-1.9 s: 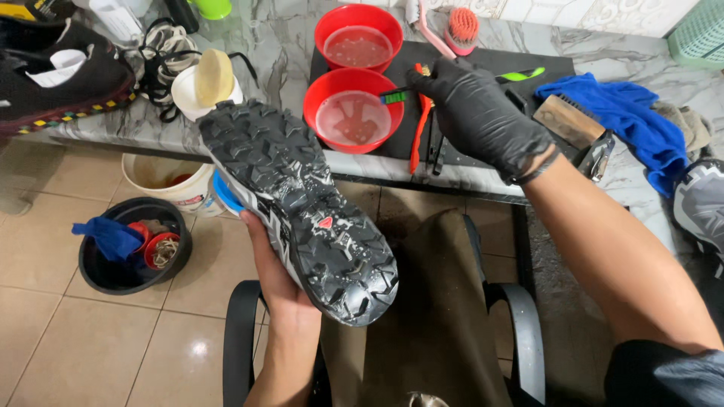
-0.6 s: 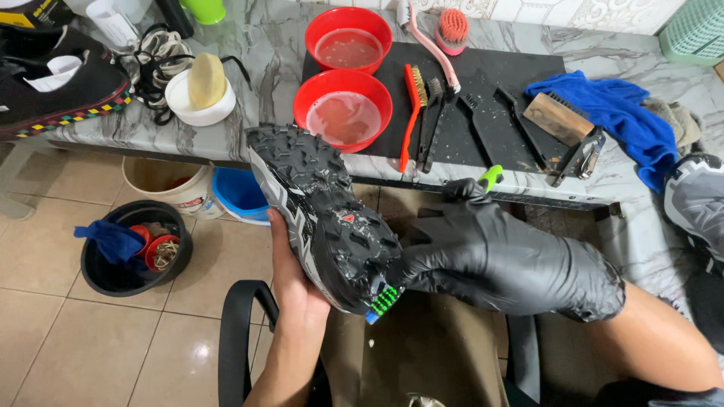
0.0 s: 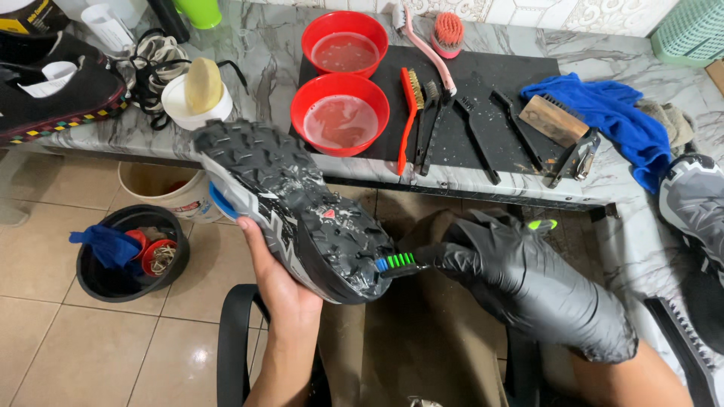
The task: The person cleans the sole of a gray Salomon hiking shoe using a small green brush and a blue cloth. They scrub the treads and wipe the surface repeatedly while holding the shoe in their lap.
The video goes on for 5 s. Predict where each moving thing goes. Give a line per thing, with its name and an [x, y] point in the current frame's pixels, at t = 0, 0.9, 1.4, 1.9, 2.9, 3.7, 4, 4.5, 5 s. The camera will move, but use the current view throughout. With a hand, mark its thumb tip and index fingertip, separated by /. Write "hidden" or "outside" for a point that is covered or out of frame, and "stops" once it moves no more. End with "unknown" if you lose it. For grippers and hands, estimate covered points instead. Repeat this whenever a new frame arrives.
gray hiking shoe with black sole: [292, 211] [329, 215] [326, 212] [324, 214] [310, 208] [295, 207] [252, 202] [199, 205] [234, 200]
green and black toothbrush: [466, 244] [430, 237] [454, 214] [448, 219] [477, 201] [462, 223] [469, 227] [456, 239] [457, 228]
left hand: [245, 228]/[276, 196] [282, 196]/[325, 190] [273, 203]/[315, 192] [276, 202]/[306, 190] [260, 205]/[270, 191] [253, 219]/[257, 206] [244, 265]/[225, 240] [195, 282]/[162, 230] [190, 221]/[220, 181]
right hand: [452, 267]/[414, 267] [380, 263]/[411, 278] [396, 242]/[421, 265] [384, 261]/[414, 278] [403, 271]/[438, 266] [401, 246]/[434, 270] [406, 231]/[447, 268] [408, 231]/[439, 265] [415, 217]/[439, 253]

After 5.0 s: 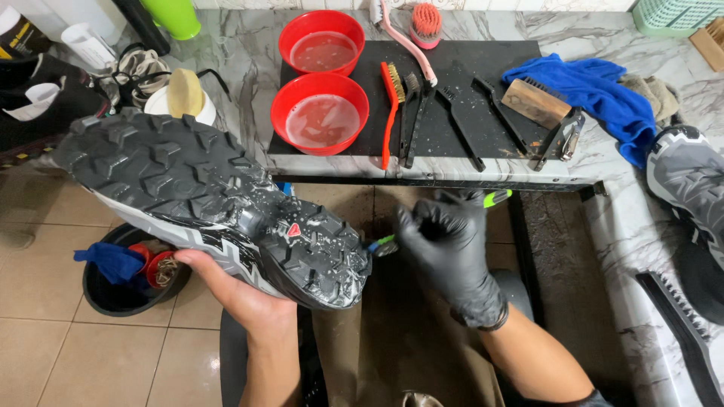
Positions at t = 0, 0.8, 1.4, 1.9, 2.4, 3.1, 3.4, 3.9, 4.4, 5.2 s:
gray hiking shoe with black sole: [215, 209] [191, 227] [192, 226] [201, 214] [207, 225] [175, 236] [195, 235] [208, 232] [216, 232] [207, 228]
green and black toothbrush: [439, 222] [452, 211] [437, 230] [467, 185] [377, 90] [417, 243] [442, 221] [415, 269] [399, 271] [388, 291]
left hand: [169, 234]/[202, 192] [217, 316]/[167, 253] [190, 306]/[169, 233] [167, 275]/[193, 200] [164, 280]/[193, 215] [150, 306]/[159, 234] [157, 290]/[169, 221] [165, 275]/[187, 216] [165, 270]/[195, 212] [159, 274]/[194, 213]
right hand: [397, 214]/[423, 247] [391, 219]/[426, 249] [387, 217]/[421, 253] [395, 183]/[425, 214] [359, 117]/[351, 117] [399, 257]/[376, 245] [421, 231]/[397, 222] [407, 283]/[398, 261] [398, 288]/[385, 276] [381, 299]/[374, 290]

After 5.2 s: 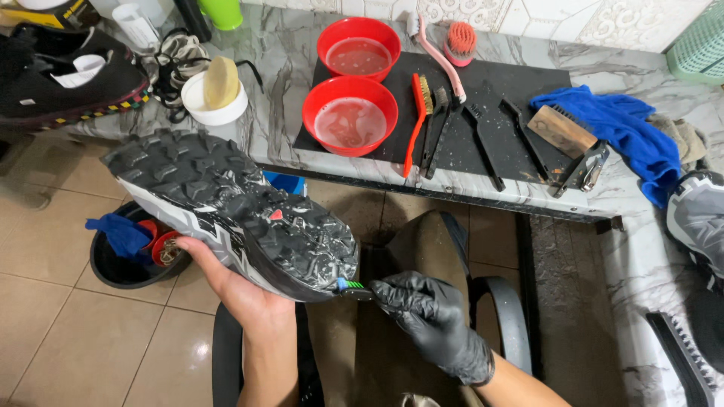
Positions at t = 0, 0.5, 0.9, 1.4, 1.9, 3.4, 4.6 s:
gray hiking shoe with black sole: [234, 215] [240, 216] [285, 212] [282, 211] [311, 218] [298, 217] [278, 217]
green and black toothbrush: [398, 300] [435, 253] [435, 250] [435, 262] [449, 239] [426, 286] [418, 284]
left hand: [185, 251]/[222, 199] [181, 225]/[225, 195] [238, 246]/[252, 212] [250, 261]/[246, 224] [273, 268]/[281, 243] [258, 252]/[272, 215] [235, 228]/[264, 200]
right hand: [390, 307]/[385, 297] [421, 261]/[416, 255] [437, 271]/[405, 265] [423, 282]/[409, 295] [430, 271]/[416, 280] [445, 308]/[424, 299] [427, 304]/[416, 306]

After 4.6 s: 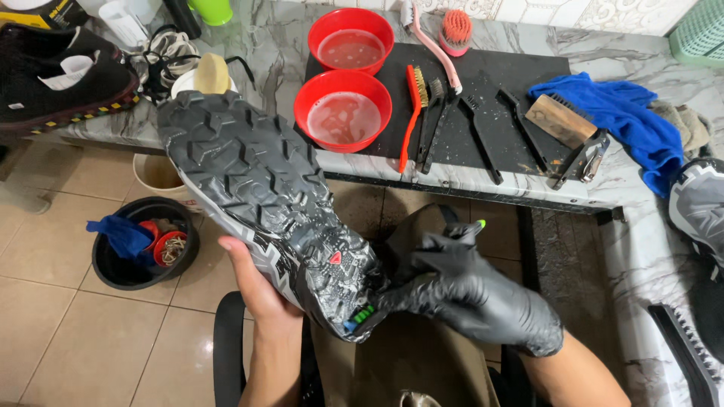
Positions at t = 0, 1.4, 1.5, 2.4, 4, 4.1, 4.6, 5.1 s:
gray hiking shoe with black sole: [269, 213] [311, 233] [313, 234] [252, 217] [200, 265] [211, 275] [260, 238] [269, 243]
green and black toothbrush: [414, 277] [453, 244] [433, 243] [424, 249] [459, 217] [447, 245] [430, 240] [497, 173]
left hand: [225, 226]/[256, 196] [254, 215]/[305, 192] [255, 220]/[304, 191] [222, 282]/[240, 215] [238, 302]/[241, 303] [262, 292]/[282, 272] [230, 309]/[249, 231] [227, 290]/[259, 243]
right hand: [423, 297]/[412, 300] [441, 213]/[458, 246] [427, 204]/[443, 237] [405, 225]/[425, 252] [425, 206]/[432, 232] [419, 221]/[431, 259] [414, 217]/[436, 249] [473, 159]/[474, 169]

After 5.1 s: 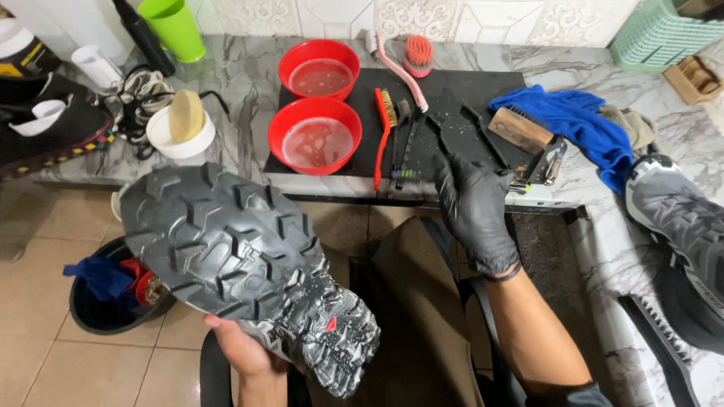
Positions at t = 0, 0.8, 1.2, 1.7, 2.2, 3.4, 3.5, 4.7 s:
gray hiking shoe with black sole: [247, 269] [275, 247] [297, 235] [273, 223] [306, 238] [247, 224] [258, 227] [252, 231]
green and black toothbrush: [458, 181] [475, 147] stops
blue microfiber cloth: [577, 124] [592, 98] [602, 134] [352, 284] [357, 294] [391, 317] [405, 306] [349, 303]
left hand: [206, 321]/[237, 270] [231, 288]/[253, 242] [253, 272]/[256, 246] [259, 267]/[258, 280] [286, 275]/[274, 301] [222, 286]/[224, 297] [234, 288]/[233, 296] [216, 287]/[222, 295]
right hand: [437, 169]/[439, 179] [628, 59]/[637, 58] [659, 141]/[675, 123] [372, 339]/[349, 333] [364, 283]/[356, 265] [406, 306]/[414, 300] [409, 306]/[406, 274] [358, 316]/[353, 294]

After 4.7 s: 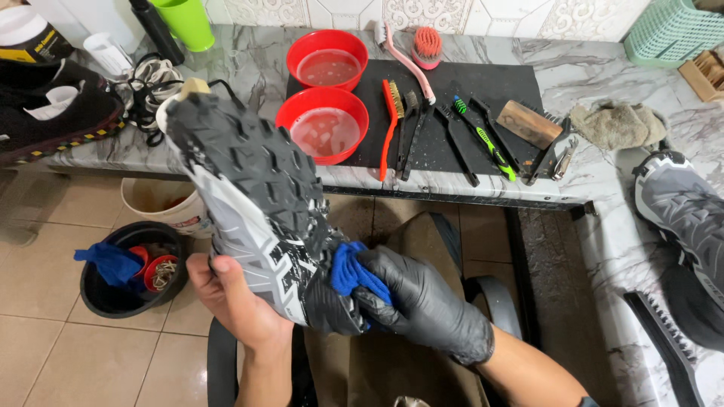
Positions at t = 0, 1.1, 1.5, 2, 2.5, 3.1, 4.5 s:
gray hiking shoe with black sole: [260, 215] [275, 217] [259, 218] [267, 212] [323, 227] [269, 211] [259, 203]
blue microfiber cloth: [358, 275] [389, 289] [392, 293] [403, 288] [398, 322] [389, 325] [416, 313]
left hand: [224, 267]/[229, 276] [235, 264]/[239, 235] [228, 273]/[224, 258] [235, 269]/[237, 278] [261, 259]/[254, 268] [222, 244]/[232, 258] [213, 236]/[224, 235]
right hand: [363, 301]/[358, 279] [376, 280]/[380, 273] [381, 301]/[387, 267] [388, 298]/[380, 271] [390, 336]/[352, 335] [386, 328]/[372, 307] [396, 311]/[384, 305]

